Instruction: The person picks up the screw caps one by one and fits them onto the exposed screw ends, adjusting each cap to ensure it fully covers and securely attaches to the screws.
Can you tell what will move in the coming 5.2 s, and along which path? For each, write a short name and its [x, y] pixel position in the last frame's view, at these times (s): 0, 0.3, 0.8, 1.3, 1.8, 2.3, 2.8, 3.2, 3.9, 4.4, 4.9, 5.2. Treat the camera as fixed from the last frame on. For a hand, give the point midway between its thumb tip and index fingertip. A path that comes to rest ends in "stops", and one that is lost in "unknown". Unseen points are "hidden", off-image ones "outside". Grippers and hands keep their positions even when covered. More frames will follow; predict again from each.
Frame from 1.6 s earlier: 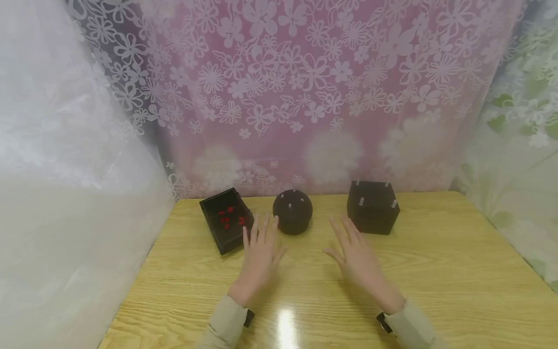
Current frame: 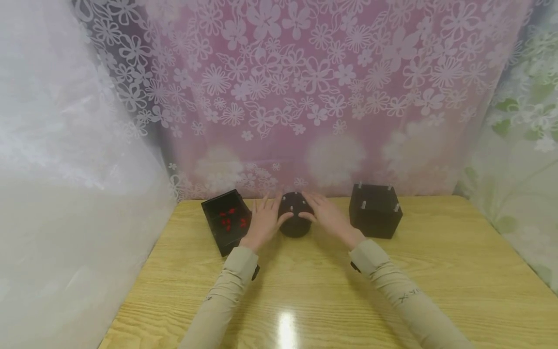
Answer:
black cylinder with screws: [296, 214] [296, 215] [297, 218] [299, 221] [301, 224] [302, 228] [305, 231] [308, 233] [313, 239] [315, 243] [317, 247] [317, 249]
left hand: [293, 202] [294, 203] [295, 206] [297, 209] [299, 213] [301, 217] [303, 219] [307, 222] [312, 227] [313, 232] [314, 236] unknown
right hand: [307, 203] [307, 204] [309, 207] [311, 210] [313, 213] [315, 218] [317, 219] [321, 222] [326, 228] [330, 233] [330, 236] [332, 238]

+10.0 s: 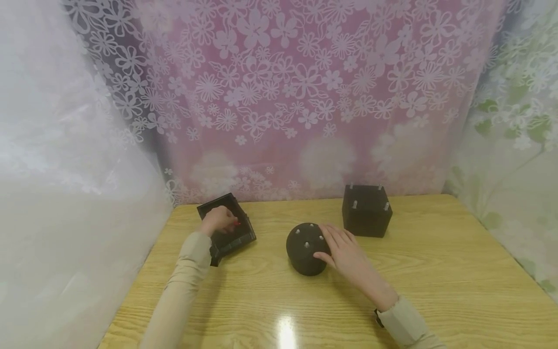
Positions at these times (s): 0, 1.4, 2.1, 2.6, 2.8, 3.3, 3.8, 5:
red screw cap: [237, 224] [265, 229] [282, 227] [294, 223] [299, 221] [307, 221] [310, 222] [312, 222]
left hand: [242, 222] [273, 225] [289, 223] [302, 218] [306, 215] [315, 214] [319, 216] [319, 219]

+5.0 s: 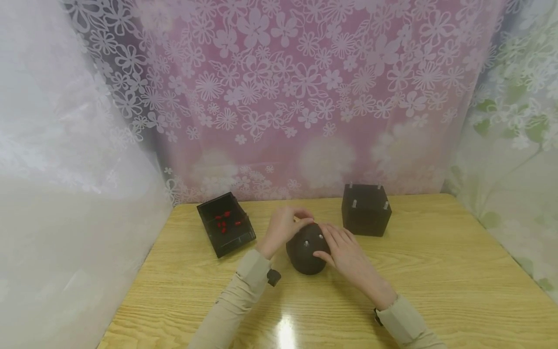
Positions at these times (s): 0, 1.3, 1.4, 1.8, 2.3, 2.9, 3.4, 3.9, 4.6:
left hand: [319, 218] [289, 203] [282, 200] [251, 189] [235, 194] [236, 214] [243, 219] stops

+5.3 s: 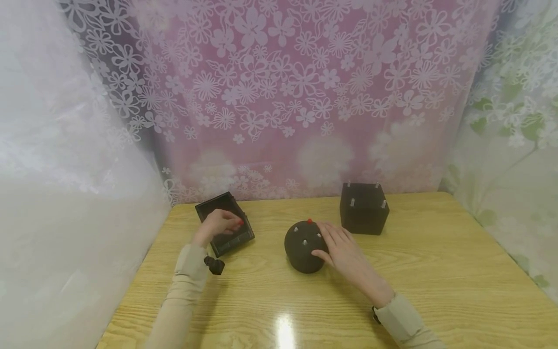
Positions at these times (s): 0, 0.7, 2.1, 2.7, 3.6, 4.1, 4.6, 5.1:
red screw cap: [240, 223] [259, 221] [286, 223] [291, 226] [295, 227] stops
left hand: [247, 221] [264, 220] [291, 221] [296, 222] [299, 223] [302, 224] [302, 225] [290, 215]

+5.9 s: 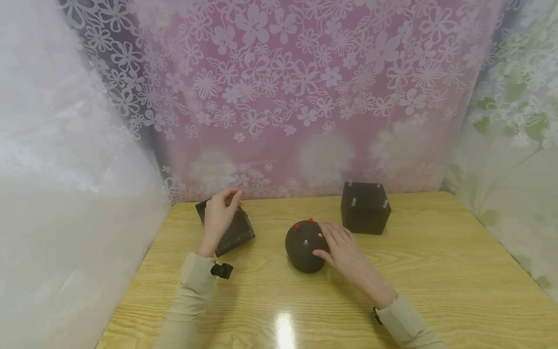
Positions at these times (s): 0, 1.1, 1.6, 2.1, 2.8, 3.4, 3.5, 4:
red screw cap: hidden hidden hidden hidden [229, 219] [233, 220] [236, 220] [249, 223]
left hand: [250, 192] [232, 219] [232, 220] [233, 218] [236, 218] [243, 216] [245, 216] [258, 218]

